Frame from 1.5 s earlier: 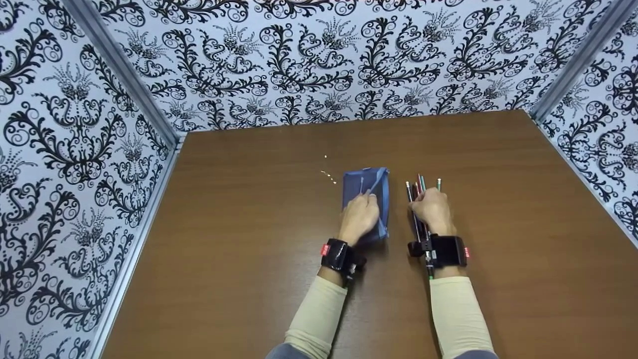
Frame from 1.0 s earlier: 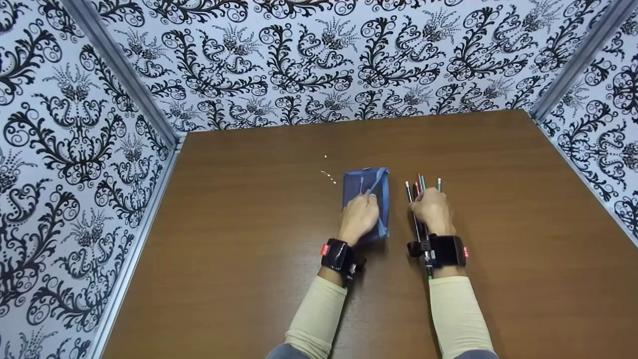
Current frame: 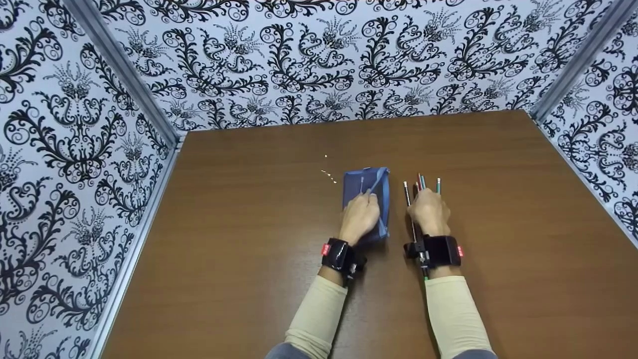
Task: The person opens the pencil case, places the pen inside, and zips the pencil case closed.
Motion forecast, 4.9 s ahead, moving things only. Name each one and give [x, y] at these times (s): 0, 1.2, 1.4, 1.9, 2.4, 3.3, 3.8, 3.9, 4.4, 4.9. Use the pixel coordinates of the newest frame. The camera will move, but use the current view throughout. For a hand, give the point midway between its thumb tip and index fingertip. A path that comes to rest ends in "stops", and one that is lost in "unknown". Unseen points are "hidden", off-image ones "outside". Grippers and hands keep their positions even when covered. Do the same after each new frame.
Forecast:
black pencil with white eraser: [410, 212] [409, 212] [409, 212] [409, 212] [407, 210] [405, 207] [405, 205] [405, 205] [405, 202] [405, 198]
right hand: [417, 214] [413, 215] [412, 216] [410, 216] [406, 212] [405, 205] [405, 203] [405, 203] [405, 201] [406, 198]

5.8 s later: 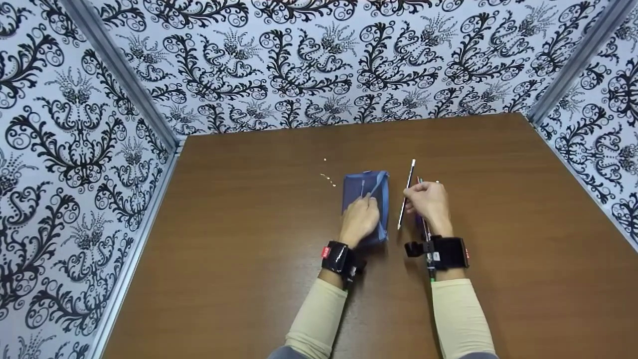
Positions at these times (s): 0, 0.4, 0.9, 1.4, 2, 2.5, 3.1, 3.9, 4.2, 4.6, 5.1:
black pencil with white eraser: [406, 194] [407, 193] [408, 189] [408, 187] [411, 182] [414, 180] [415, 178] [414, 178] [412, 179] [409, 181] [406, 181]
right hand: [408, 195] [409, 193] [411, 190] [411, 188] [414, 185] [418, 182] [419, 181] [417, 182] [414, 183] [412, 184] [408, 185]

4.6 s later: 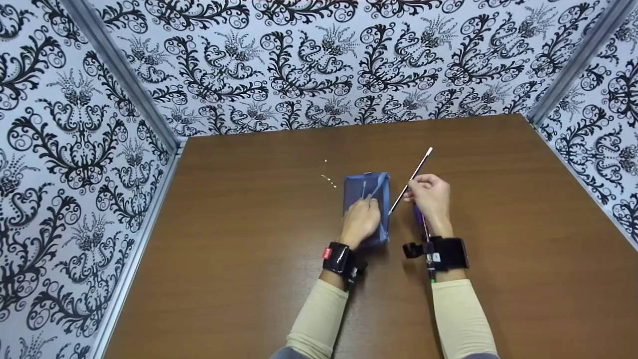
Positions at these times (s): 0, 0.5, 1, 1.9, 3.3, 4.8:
black pencil with white eraser: [410, 182] [407, 182] [401, 184] [396, 187] [389, 193] [381, 200]
right hand: [413, 185] [409, 186] [404, 189] [399, 191] [392, 196] [385, 205]

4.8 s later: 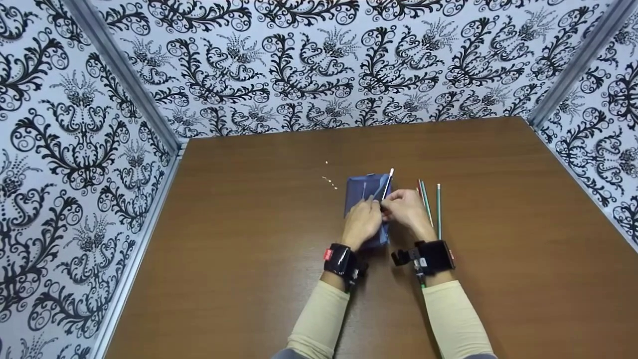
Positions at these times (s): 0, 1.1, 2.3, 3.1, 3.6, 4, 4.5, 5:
right hand: [386, 207] [385, 208] [385, 212] [382, 216] [381, 214] [383, 214] [391, 212] [404, 210]

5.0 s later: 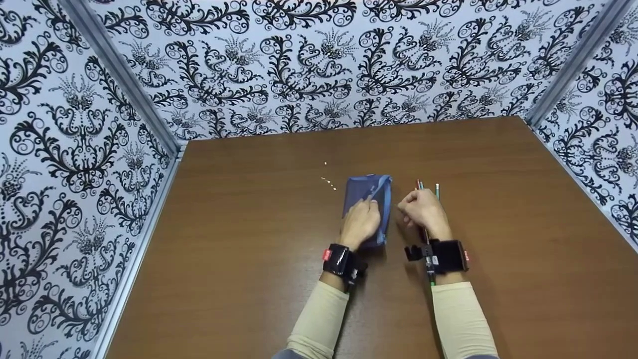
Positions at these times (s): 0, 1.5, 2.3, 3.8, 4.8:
right hand: [403, 210] [423, 214] [424, 215] [422, 218] [420, 221]

